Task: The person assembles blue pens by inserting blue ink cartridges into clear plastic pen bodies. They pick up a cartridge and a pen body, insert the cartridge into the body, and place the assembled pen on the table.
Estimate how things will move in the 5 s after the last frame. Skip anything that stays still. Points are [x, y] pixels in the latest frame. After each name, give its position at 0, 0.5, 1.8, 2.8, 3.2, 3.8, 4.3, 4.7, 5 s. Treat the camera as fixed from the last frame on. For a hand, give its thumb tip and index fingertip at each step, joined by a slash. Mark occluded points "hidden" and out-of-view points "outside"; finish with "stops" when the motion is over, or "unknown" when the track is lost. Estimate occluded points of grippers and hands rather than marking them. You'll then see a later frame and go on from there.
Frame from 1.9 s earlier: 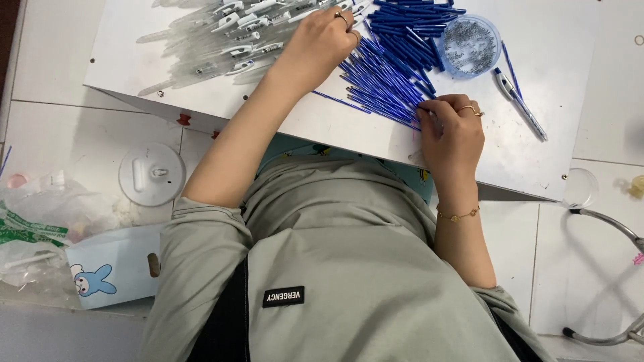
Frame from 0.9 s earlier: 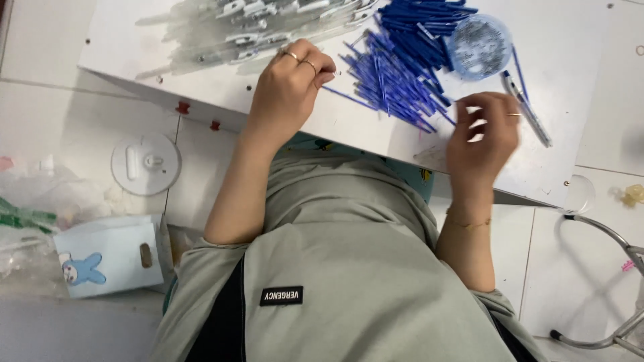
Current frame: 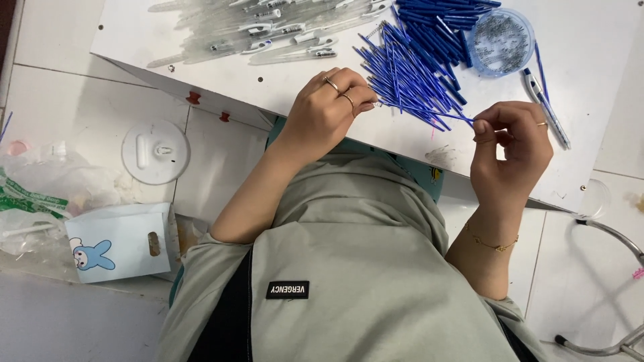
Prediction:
blue ink cartridge: [428, 112] [425, 112] [405, 115] [354, 77] [360, 87] [409, 121] [402, 121] stops
dark blue plastic tube: hidden hidden hidden hidden [460, 82] [451, 125] [452, 131] stops
left hand: [369, 95]/[371, 99] [370, 96]/[372, 96] [374, 106]/[366, 113] [331, 75]/[331, 81] [335, 83]/[342, 91] [372, 112]/[368, 121] [368, 108]/[365, 116] [361, 102]/[364, 115] [356, 101]/[361, 118]
right hand: [484, 117]/[483, 123] [479, 117]/[477, 123] [437, 114]/[439, 117] [456, 51]/[456, 50] [475, 80]/[460, 77] [450, 120]/[432, 120] [438, 126]/[433, 120] [429, 126]/[428, 119] [433, 126]/[433, 119]

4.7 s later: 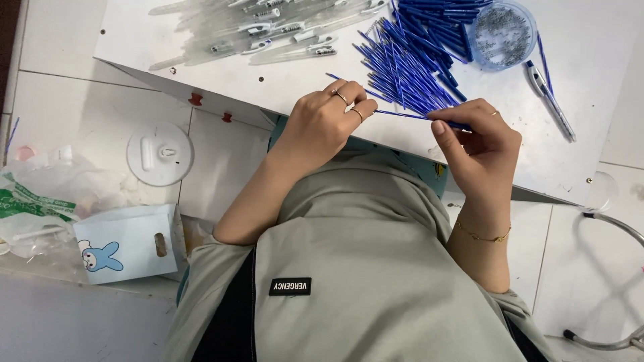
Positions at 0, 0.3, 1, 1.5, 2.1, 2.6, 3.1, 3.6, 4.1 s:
blue ink cartridge: [402, 115] [406, 114] [407, 114] [404, 126] [425, 100] [431, 97] [434, 102] [430, 115] [417, 120]
dark blue plastic tube: [455, 125] [458, 125] [464, 123] [449, 133] [475, 113] [480, 113] [488, 119] [483, 126] [469, 131]
clear pen body with white clip: [297, 56] [297, 56] [297, 56] [297, 56] [297, 56] [311, 60] [344, 85] [356, 99] [362, 109]
left hand: [363, 97]/[366, 110] [358, 96]/[363, 113] [365, 96]/[364, 109] [379, 113]/[375, 120] [301, 63]/[298, 43] [321, 63]/[317, 63] [336, 66]/[333, 82] [343, 75]/[337, 97] [368, 101]/[348, 105]
right hand: [432, 119]/[431, 113] [436, 119]/[436, 112] [440, 117]/[441, 110] [422, 130]/[424, 124] [456, 103]/[453, 110] [464, 102]/[458, 109] [478, 112]/[470, 112] [470, 118]/[463, 120] [455, 119]/[446, 122]

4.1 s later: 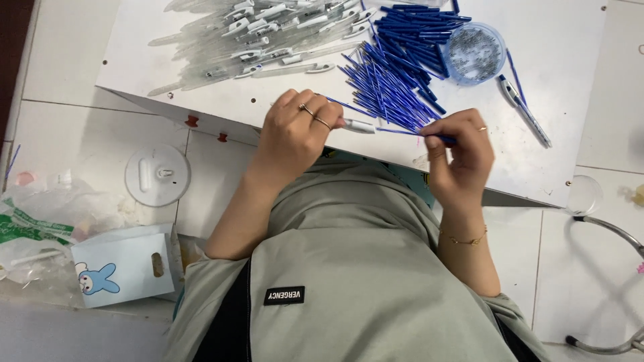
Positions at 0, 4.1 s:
blue ink cartridge: [397, 131] [544, 92]
dark blue plastic tube: [445, 139] [575, 131]
left hand: [350, 115]/[333, 119] [448, 33]/[463, 41]
right hand: [432, 129]/[424, 131] [569, 110]/[560, 114]

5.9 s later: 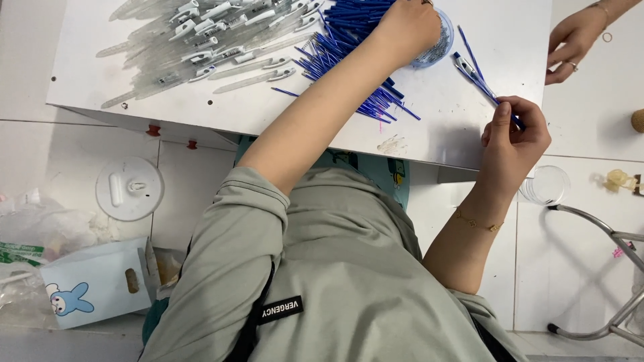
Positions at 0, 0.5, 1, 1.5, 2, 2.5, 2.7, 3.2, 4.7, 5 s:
blue ink cartridge: [481, 86] [484, 88] [485, 87] [477, 87] [480, 84] [474, 85] [478, 86] [475, 87] [357, 146] [361, 144]
dark blue plastic tube: [516, 120] [518, 120] [520, 120] [515, 120] [517, 119] [513, 116] [516, 118] [514, 118] [409, 160] [414, 159]
right hand: [506, 102]/[498, 106] [509, 102]/[501, 105] [509, 103]/[502, 106] [503, 101]/[495, 105] [506, 101]/[498, 104] [500, 102]/[492, 104] [504, 101]/[495, 105] [503, 102]/[494, 105] [396, 146]/[389, 148] [399, 147]/[394, 149]

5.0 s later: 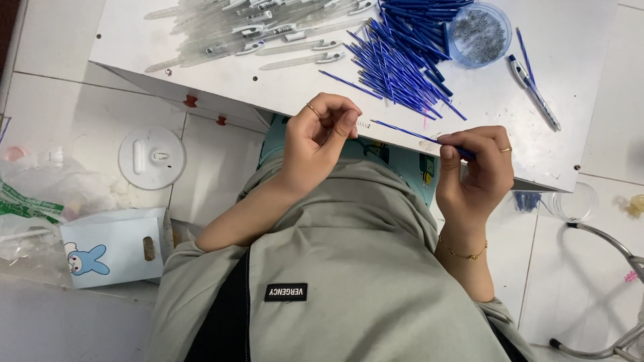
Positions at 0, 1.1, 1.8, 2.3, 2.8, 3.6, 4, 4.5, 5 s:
blue ink cartridge: [410, 132] [403, 137] [419, 134] [408, 141] [450, 125] [441, 127] [437, 128] [451, 167] [441, 166]
dark blue plastic tube: [464, 152] [457, 151] [475, 149] [456, 149] [502, 144] [493, 144] [490, 145] [515, 187] [506, 185]
small metal spring: [363, 124] [372, 128] [370, 125] [396, 120] [420, 116] [414, 118] [411, 119] [419, 159] [408, 157]
clear pen body with white clip: hidden hidden hidden hidden [231, 37] [233, 41] [239, 42] [328, 130] [331, 143]
left hand: [351, 113]/[358, 114] [363, 121]/[366, 122] [359, 120]/[363, 120] [374, 134]/[377, 136] [246, 50]/[239, 28] [241, 49]/[239, 31] [249, 42]/[252, 36] [348, 131]/[352, 135] [353, 149]/[358, 152]
right hand: [450, 138]/[443, 140] [441, 138]/[438, 142] [457, 137]/[453, 141] [439, 139]/[434, 144] [486, 131]/[477, 136] [476, 133]/[469, 136] [475, 135]/[470, 138] [501, 173]/[495, 178] [490, 172]/[486, 176]

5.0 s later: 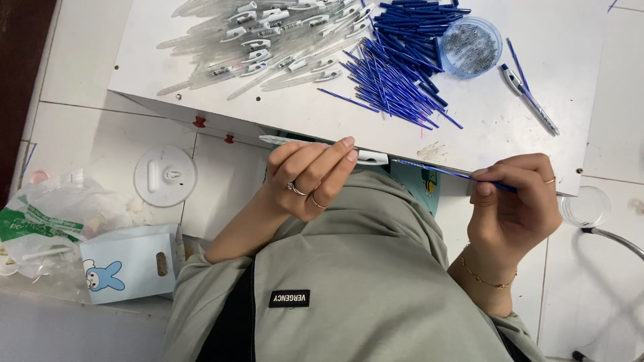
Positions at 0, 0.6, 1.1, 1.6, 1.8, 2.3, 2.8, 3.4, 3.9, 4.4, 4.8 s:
dark blue plastic tube: [502, 185] [437, 186] hidden hidden hidden hidden hidden hidden hidden hidden hidden
clear pen body with white clip: [327, 150] [364, 172] [395, 159] hidden hidden hidden hidden hidden hidden hidden hidden
left hand: [348, 155]/[354, 158] [393, 177]/[397, 180] [415, 183]/[410, 182] [373, 13]/[369, 14] unknown
right hand: [485, 173]/[482, 177] [439, 185]/[420, 176] [454, 184]/[452, 123] [468, 141]/[503, 104] [465, 141]/[497, 106] [447, 144]/[469, 116] [442, 147]/[463, 118] [437, 148]/[458, 119] [423, 127]/[429, 111] [394, 94]/[398, 96] [440, 97]/[440, 99]

